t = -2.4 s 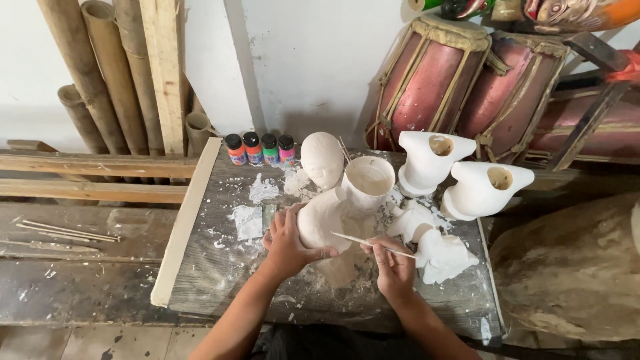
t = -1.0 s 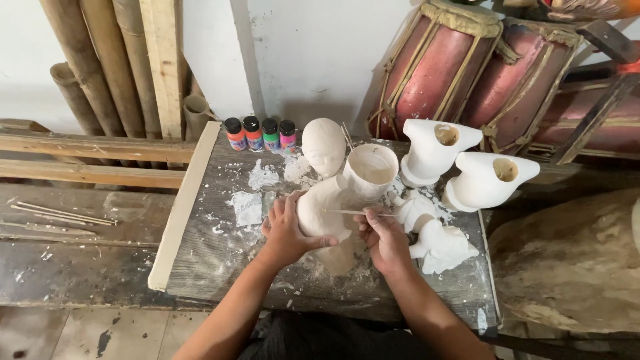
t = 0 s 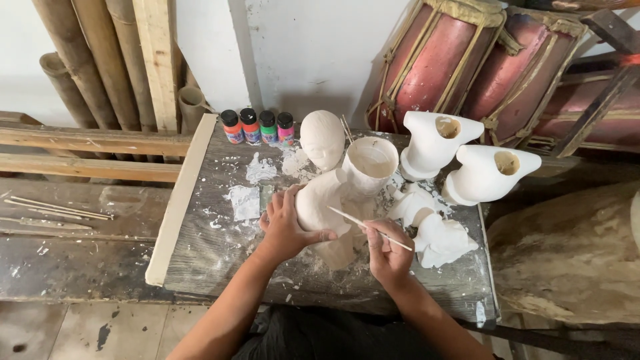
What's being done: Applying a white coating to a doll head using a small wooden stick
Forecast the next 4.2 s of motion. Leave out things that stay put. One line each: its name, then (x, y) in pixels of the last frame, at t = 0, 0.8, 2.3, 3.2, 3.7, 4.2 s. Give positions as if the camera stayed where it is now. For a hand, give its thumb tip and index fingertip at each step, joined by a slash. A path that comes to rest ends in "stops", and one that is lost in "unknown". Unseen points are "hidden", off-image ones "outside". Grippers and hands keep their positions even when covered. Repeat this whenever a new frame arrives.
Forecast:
thin wooden brush stick: (370, 228) (369, 222) (377, 156) (401, 164) (402, 169) (392, 170)
left hand: (337, 239)/(301, 188) (338, 239)/(301, 187) (283, 184)/(299, 195) (280, 191)/(290, 193) (291, 202)/(298, 173) (288, 203)/(300, 175)
right hand: (365, 228)/(362, 224) (370, 223)/(363, 219) (374, 164)/(375, 166) (424, 162)/(423, 163) (428, 169)/(423, 168) (414, 175)/(409, 169)

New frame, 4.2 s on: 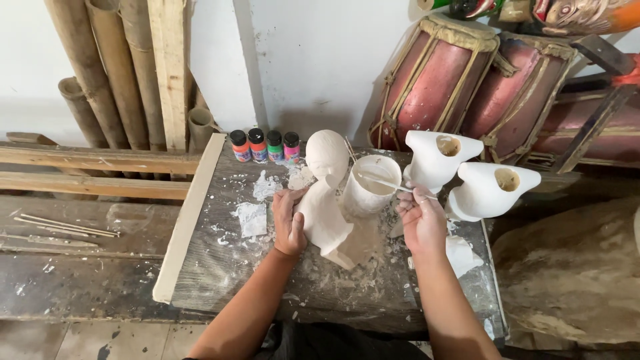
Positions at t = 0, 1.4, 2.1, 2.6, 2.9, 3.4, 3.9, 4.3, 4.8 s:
thin wooden brush stick: (396, 186) (381, 233) (378, 237) (365, 254) (378, 228) (376, 244) (374, 244) (377, 238) (379, 238)
right hand: (417, 190)/(412, 185) (380, 231)/(374, 235) (379, 235)/(371, 238) (367, 258)/(359, 260) (380, 227)/(372, 228) (374, 242)/(366, 246) (375, 243)/(367, 248) (378, 238)/(370, 242) (379, 237)/(371, 241)

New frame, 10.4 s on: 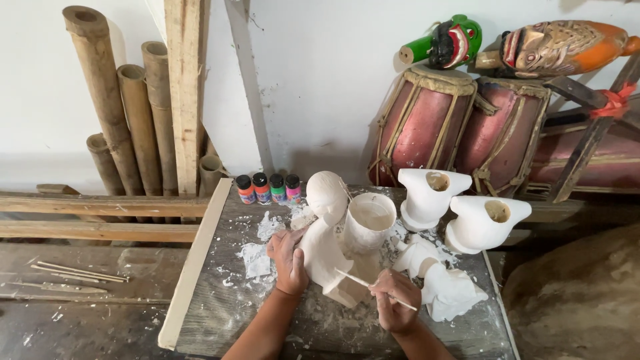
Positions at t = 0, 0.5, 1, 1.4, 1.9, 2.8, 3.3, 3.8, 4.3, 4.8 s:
thin wooden brush stick: (376, 289) (379, 285) (380, 282) (381, 282) (380, 277) (381, 278) (382, 282) (379, 287) (377, 290) (383, 262)
right hand: (378, 287)/(372, 295) (380, 282)/(373, 289) (380, 281)/(374, 284) (381, 280)/(374, 284) (380, 277)/(374, 281) (380, 277)/(375, 282) (382, 281)/(376, 284) (381, 288)/(374, 291) (378, 289)/(370, 294) (395, 266)/(390, 267)

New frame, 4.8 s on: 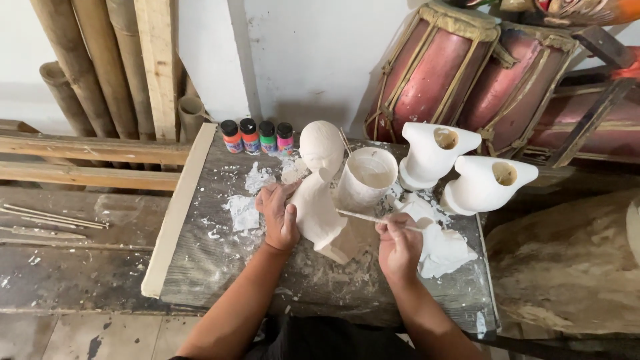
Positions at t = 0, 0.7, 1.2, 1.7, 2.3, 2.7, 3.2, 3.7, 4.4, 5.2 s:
thin wooden brush stick: (379, 220) (352, 217) (372, 217) (378, 233) (375, 232) (374, 234) (376, 239) (372, 249) (374, 237) (382, 169)
right hand: (391, 224)/(385, 225) (358, 210)/(359, 219) (392, 211)/(386, 213) (381, 233)/(370, 231) (380, 234)/(369, 233) (377, 235)/(366, 234) (377, 239)/(366, 238) (374, 250)/(366, 250) (378, 238)/(368, 236) (383, 162)/(391, 164)

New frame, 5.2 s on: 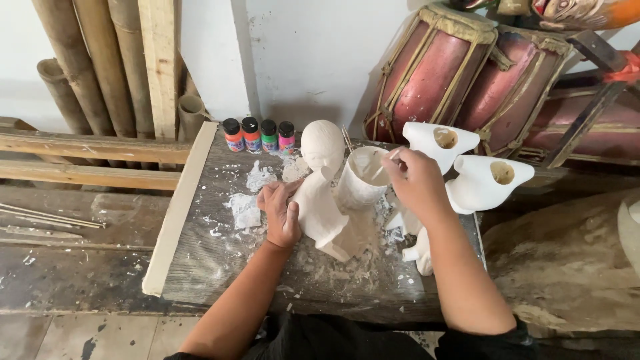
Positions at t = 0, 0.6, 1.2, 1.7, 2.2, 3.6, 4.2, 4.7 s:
thin wooden brush stick: (383, 167) (371, 161) (369, 167) (370, 157) (363, 169) (374, 168) (371, 163) (370, 164)
left hand: (293, 209)/(303, 182) (293, 207)/(302, 181) (293, 206)/(303, 181) (294, 206)/(303, 182) (294, 207)/(303, 182) (303, 203)/(309, 178) (310, 207)/(313, 176) (314, 204)/(313, 175)
right hand: (384, 160)/(392, 162) (372, 165)/(376, 168) (373, 169)/(376, 181) (366, 162)/(364, 169) (361, 171)/(356, 175) (378, 173)/(380, 184) (370, 167)/(372, 178) (367, 171)/(368, 175)

